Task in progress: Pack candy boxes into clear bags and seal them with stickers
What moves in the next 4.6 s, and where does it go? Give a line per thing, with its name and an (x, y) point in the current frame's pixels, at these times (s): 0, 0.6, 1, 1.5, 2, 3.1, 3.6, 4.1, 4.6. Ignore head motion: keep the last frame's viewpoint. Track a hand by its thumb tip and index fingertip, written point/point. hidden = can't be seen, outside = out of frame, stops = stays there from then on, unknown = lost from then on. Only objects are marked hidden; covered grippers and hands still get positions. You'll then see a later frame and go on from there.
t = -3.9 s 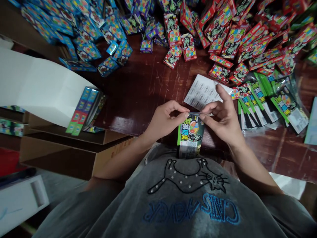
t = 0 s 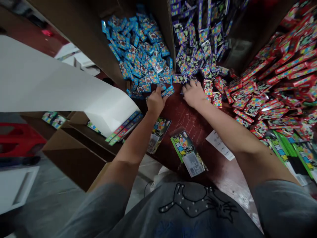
clear bag with green and black print: (187, 153) (187, 153) (187, 153) (187, 153) (193, 156) (196, 166) (197, 166) (200, 173) (205, 170)
blue candy box: (167, 91) (174, 102) (205, 150) (219, 171) (222, 170) (229, 177) (225, 166) (221, 182) hidden
purple candy box: hidden (194, 84) (230, 146) (232, 176) (232, 178) (240, 186) (233, 176) (230, 187) (227, 177)
left hand: (166, 96)/(162, 89) (173, 108)/(170, 99) (201, 147)/(204, 138) (216, 180)/(231, 161) (184, 165)/(205, 156) (211, 164)/(211, 158) (194, 176)/(204, 155) (196, 178)/(212, 161) (202, 179)/(217, 166)
right hand: (183, 93)/(184, 90) (181, 102)/(184, 92) (230, 161)/(230, 138) (227, 189)/(233, 161) (218, 182)/(231, 163) (228, 192)/(236, 170) (221, 175)/(232, 160) (218, 192)/(219, 172) (229, 193)/(229, 170)

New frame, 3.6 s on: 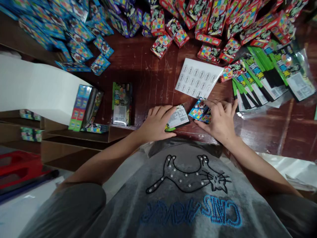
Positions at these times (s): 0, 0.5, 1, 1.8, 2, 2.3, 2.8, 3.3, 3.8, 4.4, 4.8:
clear bag with green and black print: (168, 120) (171, 123) (176, 119) (189, 116) (193, 116) (193, 116) (193, 116) (194, 115) (195, 114) (189, 117) (192, 115)
blue candy box: (198, 110) (197, 125) hidden hidden hidden hidden hidden hidden hidden hidden hidden
purple candy box: (207, 115) (205, 126) (201, 119) (209, 119) hidden hidden hidden hidden hidden hidden hidden
red candy box: (232, 71) (232, 71) (232, 71) (232, 71) (232, 71) (240, 64) (236, 93) (233, 116) (232, 119) (215, 119) hidden
green candy box: outside outside outside outside outside outside (259, 106) (253, 118) (245, 126) (223, 119) (221, 116)
left hand: (174, 130)/(177, 107) (175, 131)/(182, 109) (180, 130)/(188, 111) (189, 129)/(201, 109) (194, 129)/(206, 106) (228, 76)/(238, 77) (228, 77)/(242, 69) (227, 128)/(243, 105) (203, 129)/(215, 97) (192, 130)/(200, 108) (193, 126)/(202, 102)
right hand: (196, 119)/(204, 101) (196, 135)/(192, 116) (205, 131)/(202, 111) (206, 132)/(206, 114) (215, 126)/(214, 108) outside (275, 103)/(260, 96) (240, 127)/(257, 101) (228, 130)/(242, 106) (218, 133)/(224, 107) (219, 128)/(219, 109)

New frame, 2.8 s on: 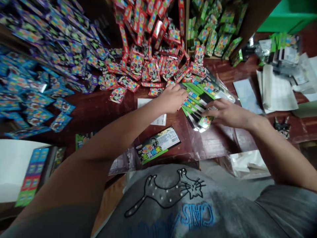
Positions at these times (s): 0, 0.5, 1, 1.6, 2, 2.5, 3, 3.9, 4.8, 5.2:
clear bag with green and black print: (158, 145) (159, 144) (160, 142) (158, 145) (157, 144) (158, 143) (150, 149) (147, 149) (147, 144) (147, 144)
white sticker sheet: (150, 111) (150, 111) (150, 111) (150, 111) (150, 111) (150, 111) (150, 111) (150, 111) (151, 105) (152, 104)
red candy box: (186, 115) (192, 133) (190, 137) (177, 141) hidden hidden hidden hidden hidden hidden
green candy box: (206, 121) (205, 132) (199, 141) (181, 141) (176, 140) (155, 122) hidden hidden hidden hidden
left hand: (177, 105)/(185, 98) (193, 144)/(195, 123) (172, 153)/(169, 124) (164, 156)/(163, 135) (163, 153)/(160, 132) (154, 137)/(149, 121) (140, 139)/(141, 132) (137, 135)/(139, 134) (144, 103)/(145, 98) (141, 94)/(144, 100)
right hand: (214, 116)/(203, 114) (200, 141)/(202, 117) (192, 147)/(191, 126) (184, 153)/(179, 130) (182, 149)/(174, 134) (167, 130)/(164, 118) (157, 135)/(161, 126) (144, 132)/(149, 132) (155, 101)/(161, 101) (156, 94)/(164, 101)

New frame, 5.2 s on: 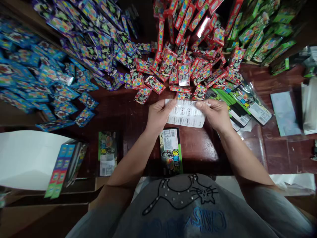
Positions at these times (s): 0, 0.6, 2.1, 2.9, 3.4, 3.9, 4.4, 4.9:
clear bag with green and black print: (171, 151) (171, 151) (171, 151) (171, 165) (168, 165) (176, 142) (176, 166) (173, 167)
white sticker sheet: (186, 113) (189, 115) (181, 124) (185, 125) stops
left hand: (177, 101)/(175, 106) (189, 108)/(184, 104) (166, 129)/(164, 123) (158, 152)/(163, 150) (160, 155)/(153, 150) (168, 171)/(159, 156) (167, 162)/(165, 152) (164, 158)/(163, 157)
right hand: (195, 104)/(196, 110) (199, 109)/(202, 108) (209, 122)/(212, 93) (162, 157)/(151, 129) (171, 158)/(167, 127) (187, 144)/(204, 120) (181, 160)/(186, 132) (175, 159)/(180, 129)

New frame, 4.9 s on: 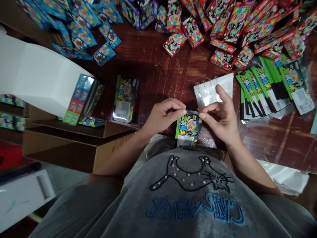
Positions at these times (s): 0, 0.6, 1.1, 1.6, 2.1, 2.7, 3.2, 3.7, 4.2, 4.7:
clear bag with green and black print: (188, 130) (189, 128) (188, 129) (119, 99) (122, 97) stops
clear bag with green and black print: (297, 88) (297, 88) (297, 88) (297, 88) (304, 86) (218, 117) (171, 124) (163, 99) (159, 92) (159, 92)
blue candy box: (104, 54) (104, 54) (104, 54) (104, 54) (104, 54) (104, 54) (104, 54) (104, 54) (109, 44) (145, 55)
purple candy box: hidden hidden hidden hidden hidden hidden hidden hidden (151, 3) (189, 64)
left hand: (187, 114)/(184, 114) (187, 114)/(186, 113) (185, 120)/(187, 114) (113, 75)/(106, 68) (206, 88)/(207, 79) (216, 115)/(209, 120) (185, 122)/(184, 120) (163, 91)/(159, 98) (120, 47)/(103, 29) (139, 49)/(131, 32)
right hand: (201, 116)/(217, 84) (206, 112)/(206, 91) (191, 113)/(190, 108) (232, 84)/(240, 61) (285, 105)/(279, 103) (226, 104)/(227, 90) (190, 111)/(192, 111) (168, 98)/(174, 103) (150, 37)/(149, 9) (199, 59)/(203, 45)

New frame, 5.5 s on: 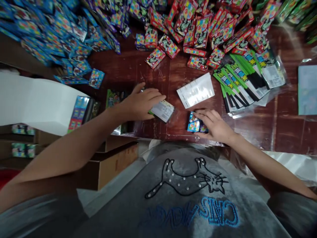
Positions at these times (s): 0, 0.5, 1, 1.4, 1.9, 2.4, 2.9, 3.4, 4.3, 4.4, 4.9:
clear bag with green and black print: (155, 105) (168, 122) (169, 123) (170, 121) (175, 123) (175, 121) stops
purple candy box: (204, 124) (203, 128) (202, 127) (196, 123) (197, 124) hidden hidden hidden hidden hidden hidden
red candy box: (156, 58) (156, 58) (156, 58) (156, 58) (156, 58) (156, 58) (157, 58) (211, 117) (215, 122) (216, 123) (210, 118)
green candy box: hidden hidden hidden hidden hidden hidden (307, 61) (245, 111) (229, 123) (229, 125) (220, 124)
left hand: (157, 116)/(165, 98) (175, 133)/(177, 111) (175, 134)/(180, 113) (177, 134)/(183, 112) (180, 133)/(186, 110) (166, 80)/(165, 70) (157, 68)/(149, 66) (196, 109)/(205, 106) (213, 130)/(230, 104) (214, 130)/(231, 103) (179, 132)/(183, 112)
right hand: (194, 134)/(192, 114) (194, 136)/(195, 117) (204, 138)/(203, 119) (198, 135)/(195, 115) (197, 136)/(198, 116) (280, 47)/(310, 34) (298, 75)/(298, 73) (240, 122)/(244, 95) (223, 135)/(229, 106) (219, 135)/(224, 107) (210, 129)/(217, 109)

